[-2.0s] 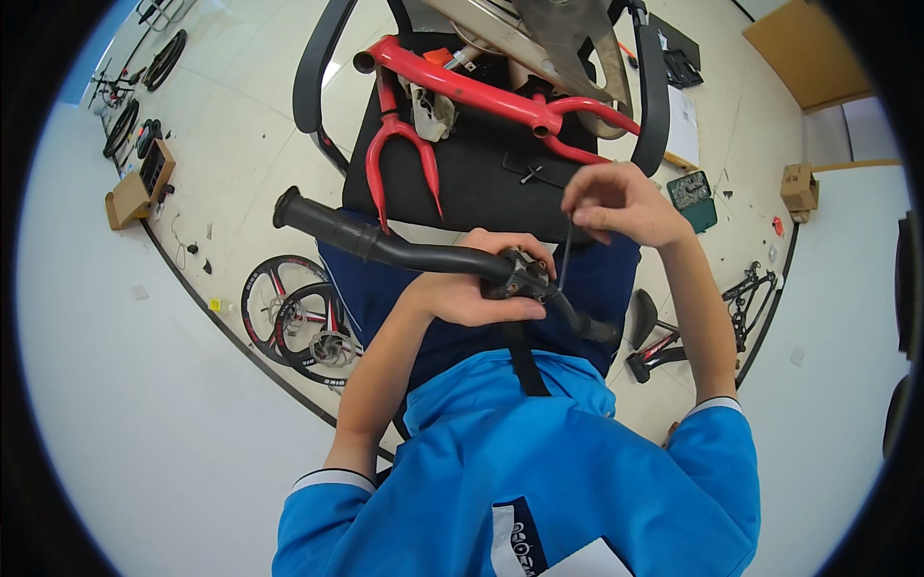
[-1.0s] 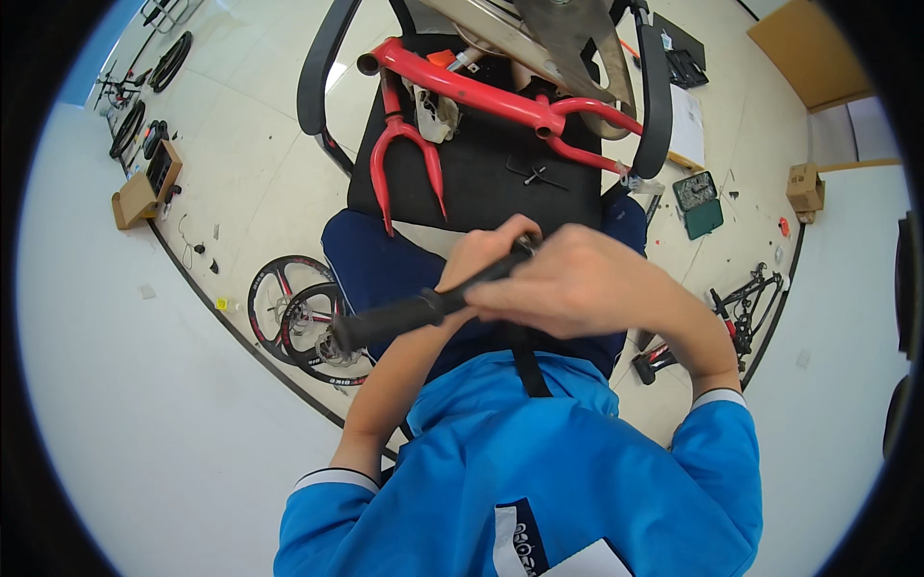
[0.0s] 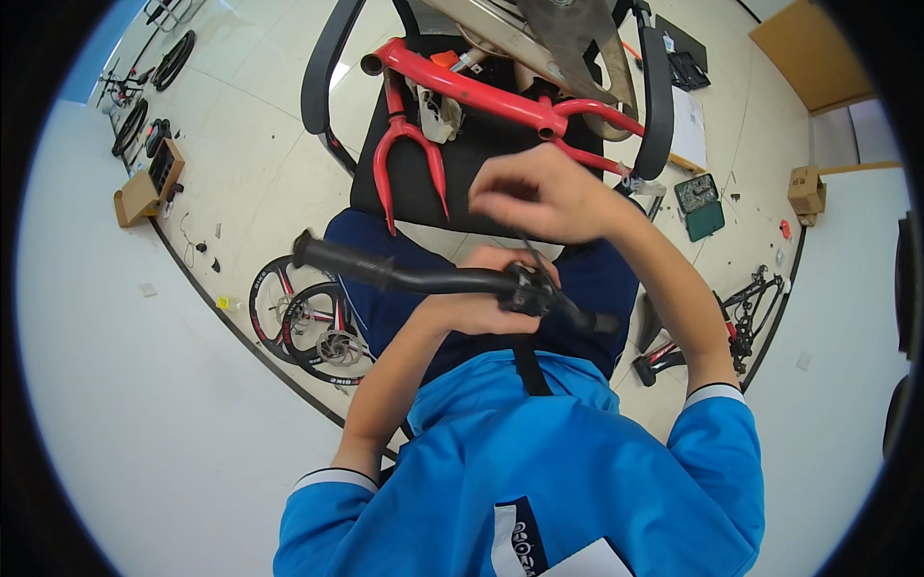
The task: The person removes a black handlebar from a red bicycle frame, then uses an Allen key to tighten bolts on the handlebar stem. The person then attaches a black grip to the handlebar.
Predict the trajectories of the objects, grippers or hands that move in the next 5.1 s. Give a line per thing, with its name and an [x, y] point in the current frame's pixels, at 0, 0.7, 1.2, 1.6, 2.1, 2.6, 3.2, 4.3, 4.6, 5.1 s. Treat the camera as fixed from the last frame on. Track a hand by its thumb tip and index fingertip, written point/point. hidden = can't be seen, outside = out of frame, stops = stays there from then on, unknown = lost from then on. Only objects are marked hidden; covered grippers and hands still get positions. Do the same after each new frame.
black handlebar with stem and grips: [523, 288] [462, 210] [473, 212] [474, 208] [478, 217] [485, 221] [471, 217] [483, 241] [470, 227] [477, 234]
black L-shaped Allen key: [530, 248] [531, 218] [516, 255] [526, 250] [535, 263] [535, 279] [533, 222] [498, 222] [543, 264] hidden
left hand: [536, 318]/[548, 282] [493, 210]/[471, 191] [501, 216]/[479, 194] [500, 212]/[477, 191] [507, 227]/[487, 203] [513, 232]/[493, 203] [491, 227]/[468, 203] [515, 265]/[498, 235] [504, 247]/[484, 224] [511, 258]/[490, 230]
right hand: [491, 213]/[487, 210] [538, 236]/[573, 254] [526, 323]/[551, 292] [526, 294]/[522, 273] [555, 313]/[547, 264] [549, 286]/[518, 247] [537, 238]/[542, 238] [524, 254]/[489, 206] [561, 294]/[512, 262] [538, 281]/[502, 244]

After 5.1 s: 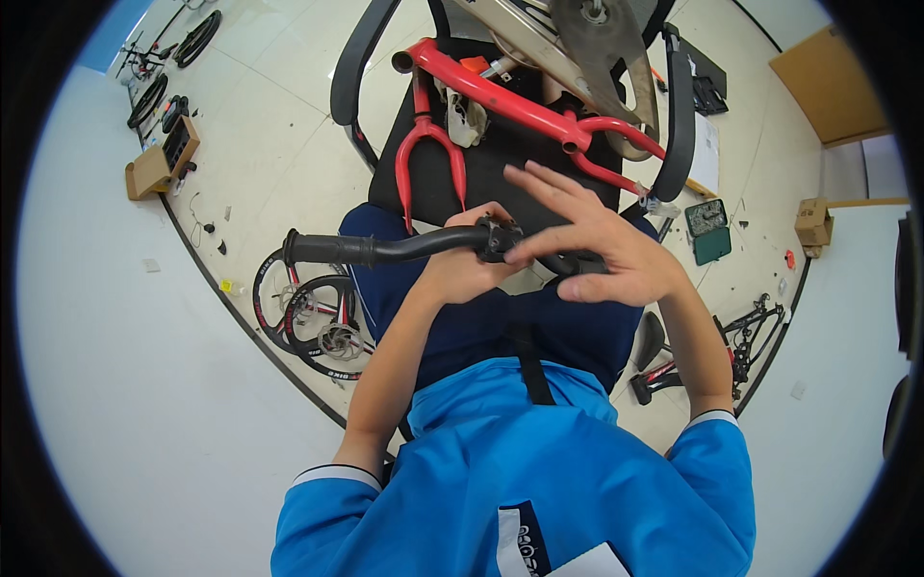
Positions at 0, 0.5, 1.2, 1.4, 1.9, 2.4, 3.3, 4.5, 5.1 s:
black handlebar with stem and grips: [497, 239] [498, 238] [504, 239] [505, 238] [510, 244] [505, 227] [517, 249] [533, 283] [496, 233]
black L-shaped Allen key: hidden hidden [515, 210] [495, 215] [548, 227] [600, 240] [585, 302] hidden [596, 236]
left hand: [528, 266]/[509, 236] [529, 263]/[512, 235] [532, 264]/[513, 238] [531, 264]/[515, 236] [536, 265]/[519, 237] [518, 235]/[502, 208] [535, 263]/[524, 238] [549, 311]/[543, 276] [518, 240]/[496, 211]
right hand: [557, 289]/[524, 251] [556, 274]/[524, 234] [572, 218]/[530, 216] [564, 232]/[526, 222] [555, 217]/[547, 208] [547, 237]/[539, 224] [558, 261]/[550, 246] [573, 266]/[560, 246] [614, 185]/[577, 199]

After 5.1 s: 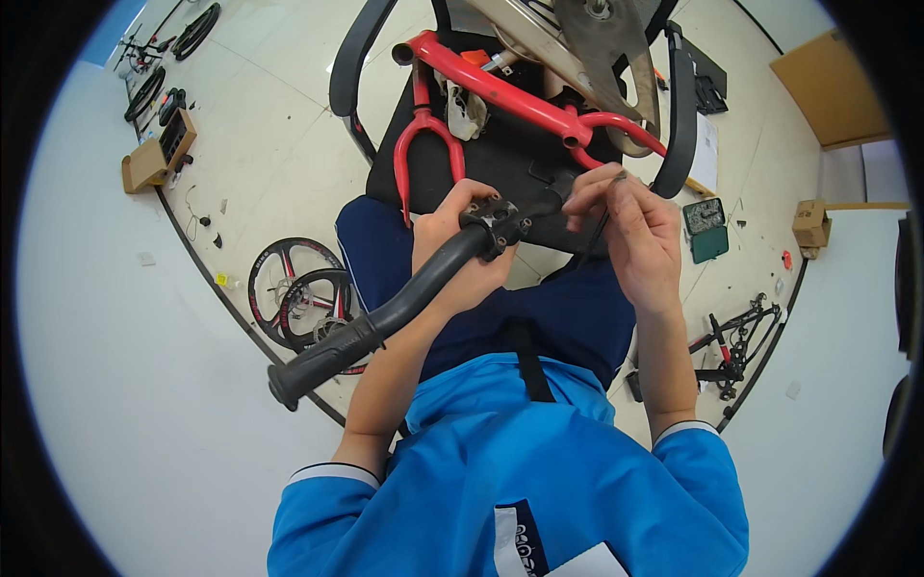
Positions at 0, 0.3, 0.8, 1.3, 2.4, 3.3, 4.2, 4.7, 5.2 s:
black handlebar with stem and grips: [495, 226] [507, 230] [505, 231] [503, 257] [502, 379] [515, 372] [525, 364] stops
black L-shaped Allen key: [598, 231] [595, 204] [588, 214] [582, 287] [571, 472] [588, 443] [593, 431] [601, 425] [605, 421]
left hand: [517, 234]/[496, 204] [520, 234]/[502, 205] [522, 233]/[500, 203] [521, 259]/[501, 230] [530, 375]/[493, 366] [544, 372]/[517, 356] [546, 366]/[526, 343] [550, 366]/[528, 344] [552, 371]/[529, 352]
right hand: [616, 179]/[579, 193] [624, 167]/[587, 188] [547, 231]/[556, 215] [556, 295]/[551, 258] [517, 465]/[533, 466] [543, 452]/[558, 437] [561, 441]/[557, 415] [554, 434]/[578, 409] [548, 432]/[561, 410]

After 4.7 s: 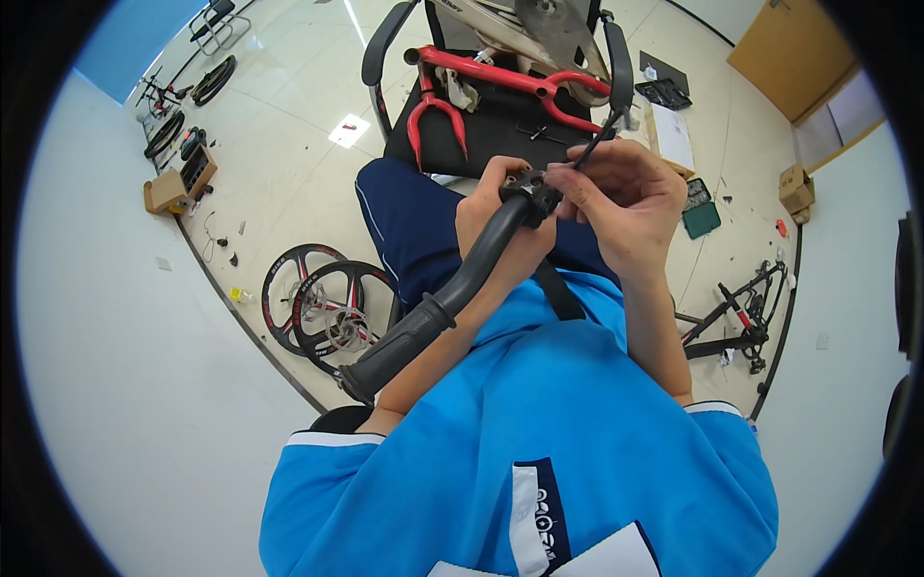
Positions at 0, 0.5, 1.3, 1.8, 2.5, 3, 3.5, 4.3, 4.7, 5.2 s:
black handlebar with stem and grips: [530, 198] [529, 199] [535, 216] [541, 215] [543, 217] [537, 219] [531, 211] [519, 203] stops
black L-shaped Allen key: [595, 143] [595, 133] [573, 139] [607, 136] [650, 123] [647, 152] [609, 132] [613, 139] [588, 125] [591, 113]
left hand: [553, 196]/[527, 172] [555, 197]/[529, 172] [586, 230]/[569, 183] [584, 245]/[568, 204] [588, 249]/[567, 210] [584, 246]/[561, 204] [582, 243]/[562, 200] [567, 234]/[548, 198] [574, 241]/[563, 193] [574, 234]/[549, 199]
right hand: [561, 174]/[569, 132] [555, 172]/[555, 135] [545, 200]/[536, 152] [575, 175]/[536, 129] [590, 152]/[591, 140] [587, 208]/[596, 185] [585, 179]/[562, 145] [572, 159]/[573, 119] [587, 138]/[557, 100] [585, 134]/[555, 100]

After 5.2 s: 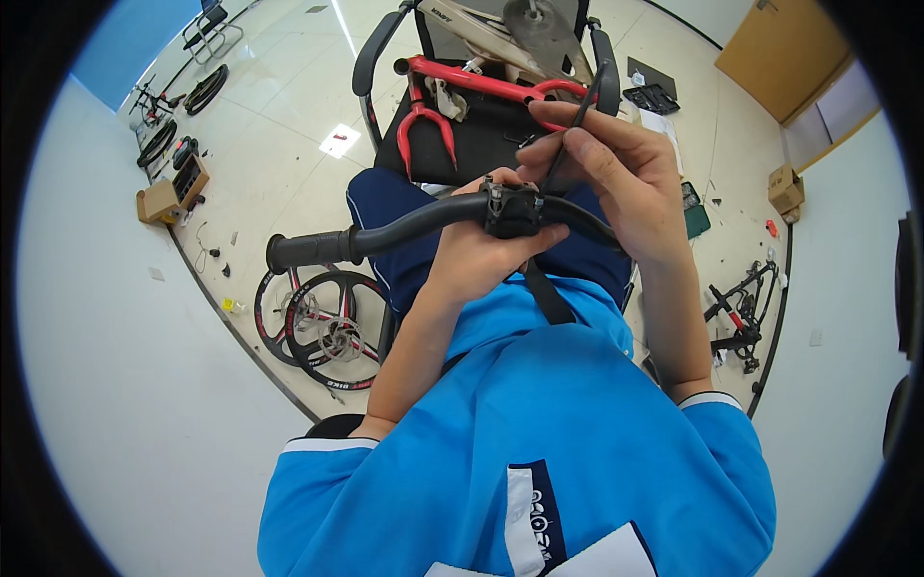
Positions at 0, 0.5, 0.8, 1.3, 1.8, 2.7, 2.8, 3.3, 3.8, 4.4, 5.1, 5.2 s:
black handlebar with stem and grips: [513, 211] [512, 211] [513, 212] [512, 213] [522, 237] [516, 227] [516, 225] [516, 224] [519, 226] [514, 223] stops
left hand: [562, 240]/[537, 206] [562, 238]/[535, 205] [562, 242]/[536, 207] [560, 241]/[535, 203] [571, 264]/[546, 215] [564, 254]/[539, 203] [564, 254]/[538, 203] [565, 252]/[539, 202] [568, 256]/[546, 199] [562, 249]/[538, 200] stops
right hand: [570, 143]/[542, 111] [569, 138]/[546, 119] [547, 161]/[541, 107] [568, 154]/[547, 108] [572, 160]/[561, 113] [558, 166]/[540, 135] [557, 165]/[537, 124] [550, 163]/[544, 134] [543, 153]/[529, 125] [558, 151]/[535, 111] [551, 158]/[545, 116] [554, 150]/[538, 107]

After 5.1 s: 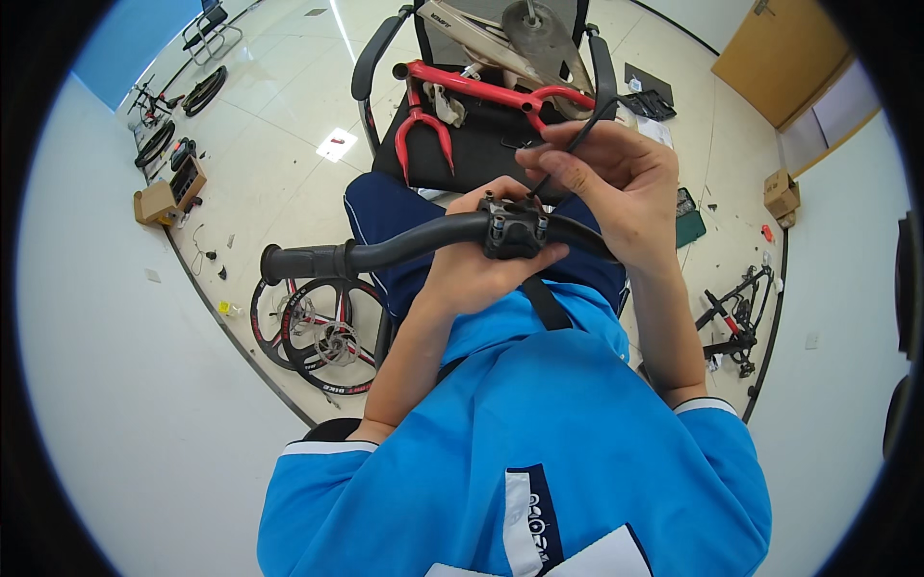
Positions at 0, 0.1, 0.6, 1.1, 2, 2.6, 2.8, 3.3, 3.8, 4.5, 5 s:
black L-shaped Allen key: [576, 140] [568, 139] [568, 143] [563, 133] [567, 133] [574, 134] [577, 137] [589, 121] [537, 133] [540, 136] [546, 140]
right hand: [549, 165]/[543, 123] [552, 157]/[536, 114] [543, 167]/[543, 131] [569, 149]/[549, 99] [542, 163]/[543, 114] [553, 161]/[545, 115] [551, 167]/[548, 111] [570, 148]/[560, 99] [521, 164]/[515, 122] [524, 165]/[508, 124] [518, 171]/[503, 120]

